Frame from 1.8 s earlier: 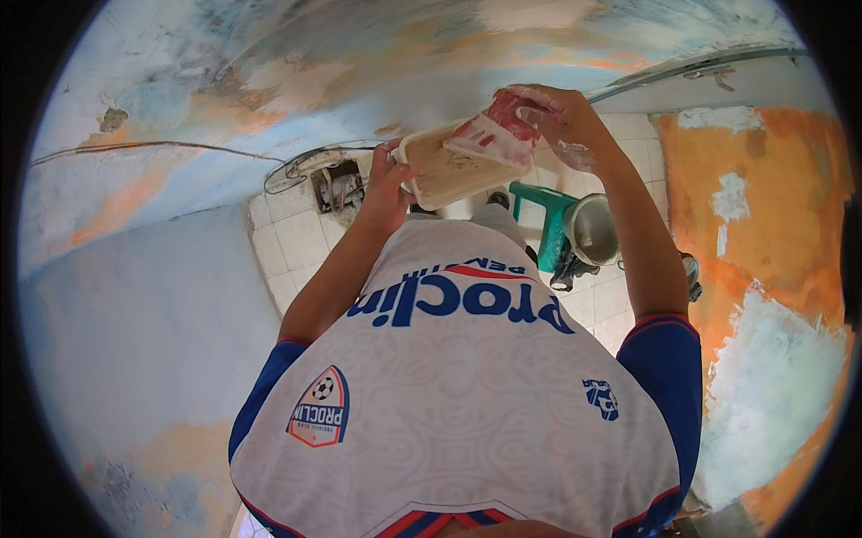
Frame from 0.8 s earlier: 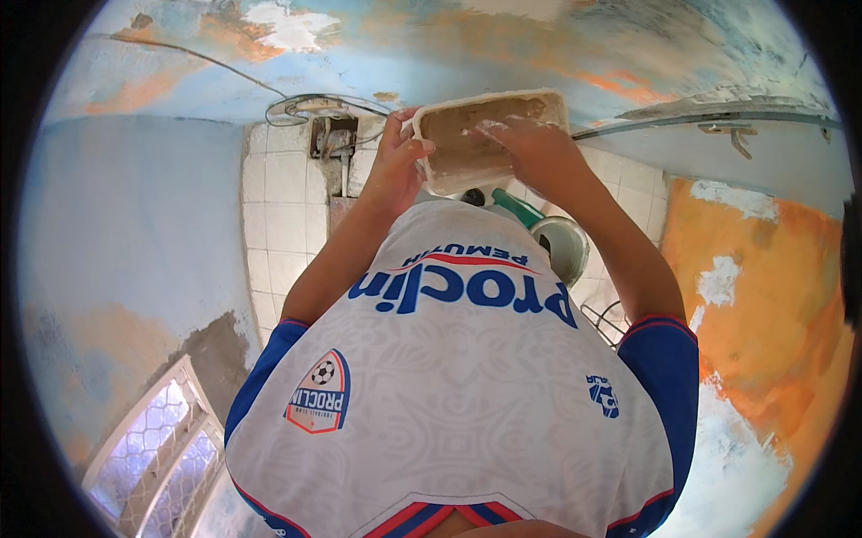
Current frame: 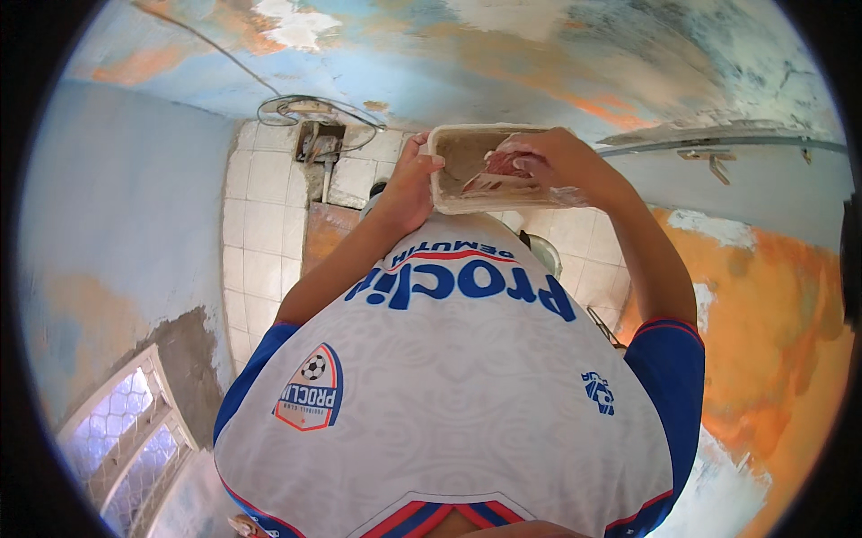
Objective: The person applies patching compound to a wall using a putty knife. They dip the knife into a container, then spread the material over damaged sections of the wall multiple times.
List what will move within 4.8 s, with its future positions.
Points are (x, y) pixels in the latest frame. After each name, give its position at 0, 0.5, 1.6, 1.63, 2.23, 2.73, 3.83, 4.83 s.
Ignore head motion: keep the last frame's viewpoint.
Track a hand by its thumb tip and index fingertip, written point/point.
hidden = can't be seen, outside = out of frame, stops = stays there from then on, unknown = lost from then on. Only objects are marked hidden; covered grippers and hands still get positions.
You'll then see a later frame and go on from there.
beige rectangular plastic tub: (496, 168) (482, 138) (351, 139) (346, 139) (291, 141) (339, 118) (374, 119) (372, 121)
red putty knife: (501, 169) (647, 116) (517, 102) (512, 100) (550, 140) (639, 135) (614, 140) (512, 103)
left hand: (439, 160)/(438, 132) (436, 141)/(439, 135) (309, 165)/(323, 164) (304, 165)/(319, 164) (250, 157)/(264, 156) (297, 132)/(316, 131) (342, 123)/(332, 129) (330, 130)/(326, 133)
right hand: (518, 163)/(501, 154) (673, 145)/(672, 120) (531, 110)/(540, 89) (528, 109)/(539, 87) (560, 148)/(568, 139) (639, 139)/(631, 139) (614, 141)/(610, 141) (521, 100)/(528, 96)

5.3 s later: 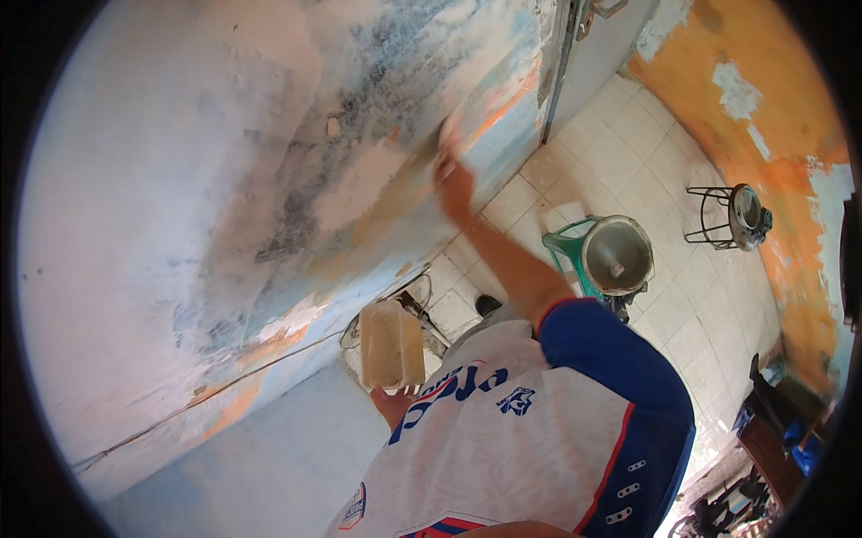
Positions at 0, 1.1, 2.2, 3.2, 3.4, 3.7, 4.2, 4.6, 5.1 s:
beige rectangular plastic tub: (392, 346) (378, 371) (381, 338) (403, 327) (405, 325) (405, 326) (396, 347) (388, 349) (387, 340)
red putty knife: (446, 143) (454, 139) (519, 127) (562, 12) (471, 47) (483, 113) (393, 192) outside (416, 154)
left hand: (377, 383)/(377, 374) (366, 409)/(378, 394) (371, 382)/(382, 367) (395, 366)/(400, 354) (396, 365)/(402, 353) (394, 367)/(400, 355) (387, 385)/(399, 372) (385, 387)/(397, 373) (379, 380)/(395, 367)
right hand: (442, 159)/(449, 139) (445, 168)/(448, 156) (514, 135)/(508, 133) (544, 37)/(552, 20) (461, 90)/(464, 73) (483, 138)/(483, 105) (411, 190)/(406, 182) outside (422, 174)/(419, 154)

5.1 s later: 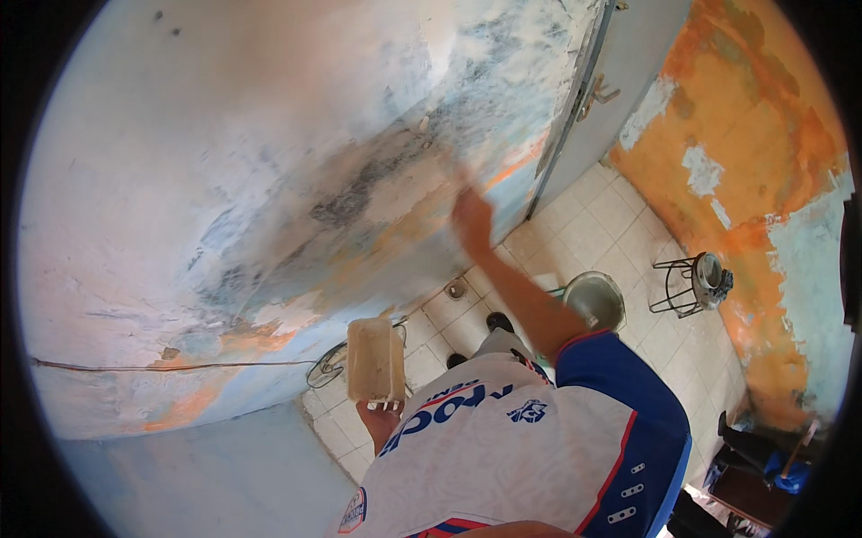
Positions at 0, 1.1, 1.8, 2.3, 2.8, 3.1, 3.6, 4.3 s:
beige rectangular plastic tub: (376, 360) (365, 388) (360, 387) (359, 405) (366, 391) (373, 391) (431, 372) (549, 394)
red putty knife: (459, 175) (568, 99) (451, 192) (454, 232) (468, 236) (399, 260) (489, 298) (613, 324)
left hand: (363, 397)/(377, 391) (352, 419)/(357, 411) (347, 425)/(358, 416) (349, 440)/(359, 432) (354, 431)/(361, 421) (366, 428)/(364, 421) (424, 409)/(412, 402) (541, 428)/(532, 415)
right hand: (460, 192)/(461, 175) (561, 112)/(564, 104) (439, 209)/(450, 195) (446, 246)/(454, 228) (465, 239)/(459, 236) (410, 267)/(404, 264) (511, 321)/(496, 308) (616, 322)/(612, 313)

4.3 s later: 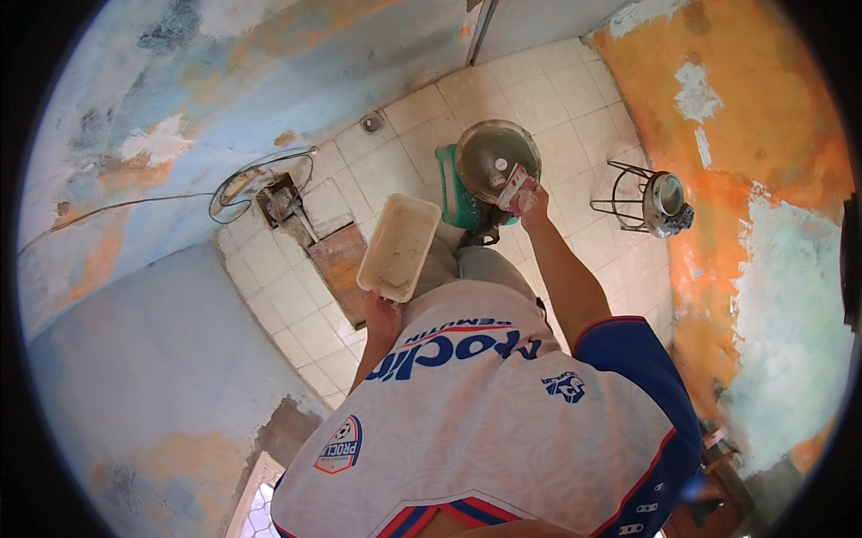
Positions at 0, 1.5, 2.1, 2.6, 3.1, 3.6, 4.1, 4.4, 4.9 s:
beige rectangular plastic tub: (399, 247) (443, 211) (442, 210) (441, 212) (444, 212) (439, 220) stops
red putty knife: (517, 191) (481, 189) (491, 171) (489, 166) (495, 164) (487, 157) (486, 170) (477, 184) (502, 190)
left hand: (376, 287)/(377, 269) (432, 250)/(426, 232) (432, 250)/(425, 234) (433, 253)/(422, 239) (434, 254)/(421, 239) (427, 262)/(416, 247) stops
right hand: (521, 190)/(519, 177) (485, 181)/(491, 176) (499, 164)/(503, 152) (490, 161)/(491, 155) (493, 166)/(497, 163) (496, 166)/(491, 160) (485, 181)/(483, 177) (484, 192)/(482, 190) (504, 194)/(506, 193)

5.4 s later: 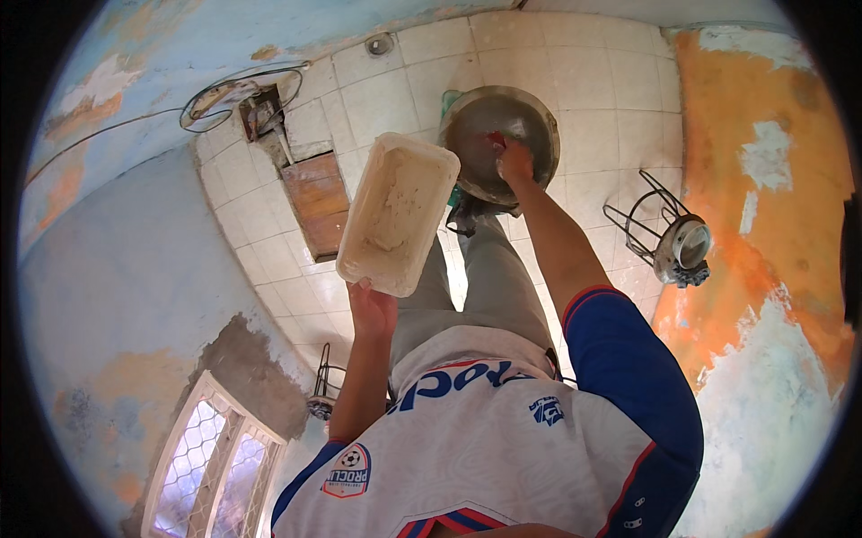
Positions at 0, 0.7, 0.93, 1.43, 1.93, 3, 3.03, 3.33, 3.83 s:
red putty knife: (497, 141) (500, 140) (503, 142) (503, 137) (492, 145) (486, 149) (485, 149) (496, 143) (520, 146)
right hand: (495, 146)/(500, 141) (498, 146)/(507, 147) (505, 150)/(513, 142) (510, 153)/(515, 137) (506, 157)/(508, 155) (497, 149)/(507, 134) (498, 150)/(506, 135) (505, 151)/(510, 140) (528, 154)/(531, 147)

